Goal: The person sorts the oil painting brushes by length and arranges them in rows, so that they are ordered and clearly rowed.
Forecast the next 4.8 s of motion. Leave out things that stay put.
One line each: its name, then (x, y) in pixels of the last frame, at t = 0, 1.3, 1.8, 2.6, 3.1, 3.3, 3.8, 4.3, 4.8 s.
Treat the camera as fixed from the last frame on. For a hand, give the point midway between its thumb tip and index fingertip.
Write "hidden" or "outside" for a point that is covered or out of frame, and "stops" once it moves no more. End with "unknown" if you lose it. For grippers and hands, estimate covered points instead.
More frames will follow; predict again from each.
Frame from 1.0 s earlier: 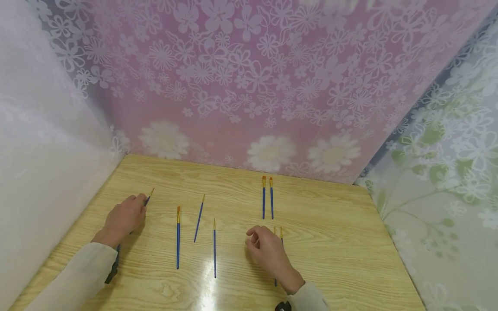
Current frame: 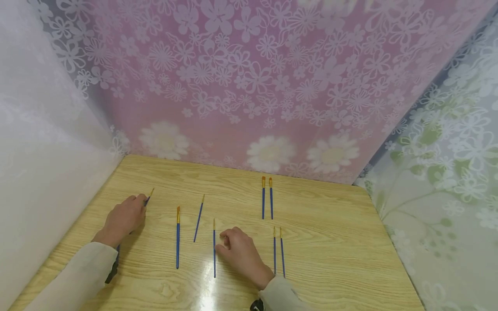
thin blue paintbrush: (215, 248) (222, 244) (227, 244) (246, 240) (252, 245) (255, 247) (262, 254) (265, 254) (267, 255)
right hand: (224, 241) (225, 241) (235, 241) (246, 233) (254, 237) (258, 240) (265, 248) stops

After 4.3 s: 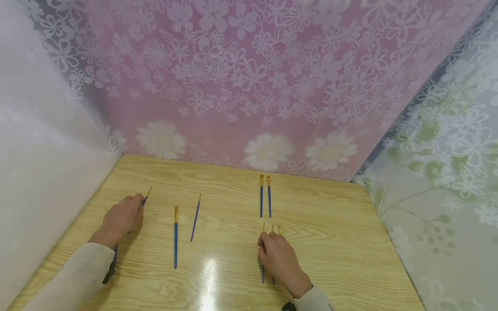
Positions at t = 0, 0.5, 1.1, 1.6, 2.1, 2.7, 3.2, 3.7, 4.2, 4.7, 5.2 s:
thin blue paintbrush: (196, 217) (196, 217) (196, 217) (196, 217) (196, 217) (196, 217) (196, 217) (196, 217) (196, 217) (203, 217) (211, 215)
right hand: (266, 247) (267, 246) (267, 245) (257, 235) (243, 226) (227, 218) (215, 213) (203, 213) (200, 214) (206, 216) (214, 213)

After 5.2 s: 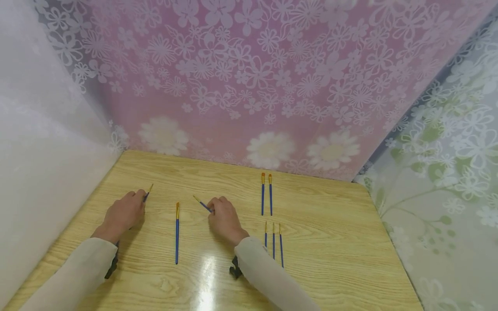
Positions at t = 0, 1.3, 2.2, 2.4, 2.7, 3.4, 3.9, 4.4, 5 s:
thin blue paintbrush: (212, 213) (223, 215) (237, 230) (242, 237) (249, 243) (257, 248) stops
right hand: (216, 210) (224, 207) (240, 223) (246, 229) (253, 235) (260, 242) (261, 243) (256, 241) (231, 229)

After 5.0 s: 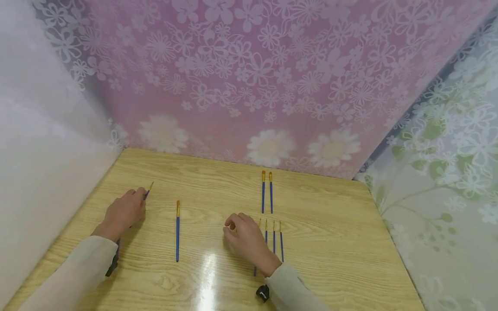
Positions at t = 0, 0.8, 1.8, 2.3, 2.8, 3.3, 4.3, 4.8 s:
wide blue paintbrush: (178, 231) (178, 231) (178, 231) (181, 230) (185, 227) (188, 227) (205, 217) (225, 213)
right hand: (231, 228) (205, 218) (183, 221) (184, 221) (188, 224) (191, 225) (209, 216) (227, 209)

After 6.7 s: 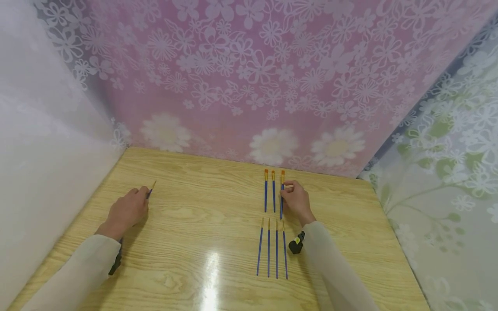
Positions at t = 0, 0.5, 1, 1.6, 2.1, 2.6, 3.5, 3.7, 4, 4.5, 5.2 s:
thin blue paintbrush: (146, 200) (146, 200) (146, 200) (146, 200) (151, 204) (157, 208) (205, 228) (215, 236) (231, 241) (248, 245) (253, 247)
left hand: (154, 198) (153, 198) (154, 197) (154, 197) (158, 204) (164, 208) (212, 223) (222, 229) (241, 235) (257, 239) (261, 241)

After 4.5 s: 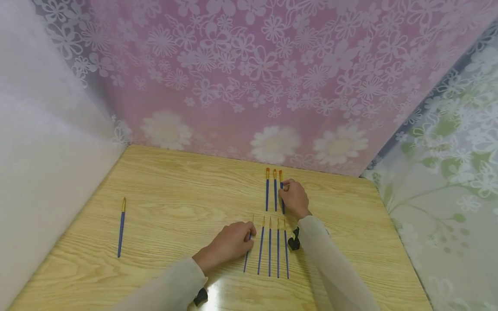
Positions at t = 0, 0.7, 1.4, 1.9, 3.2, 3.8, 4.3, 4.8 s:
wide blue paintbrush: (121, 227) (121, 227) (121, 227) (121, 227) (117, 228) (122, 229) (131, 220) (154, 209)
left hand: (258, 238) (262, 240) (236, 227) (193, 215) (126, 220) (130, 224) (140, 216) (162, 207)

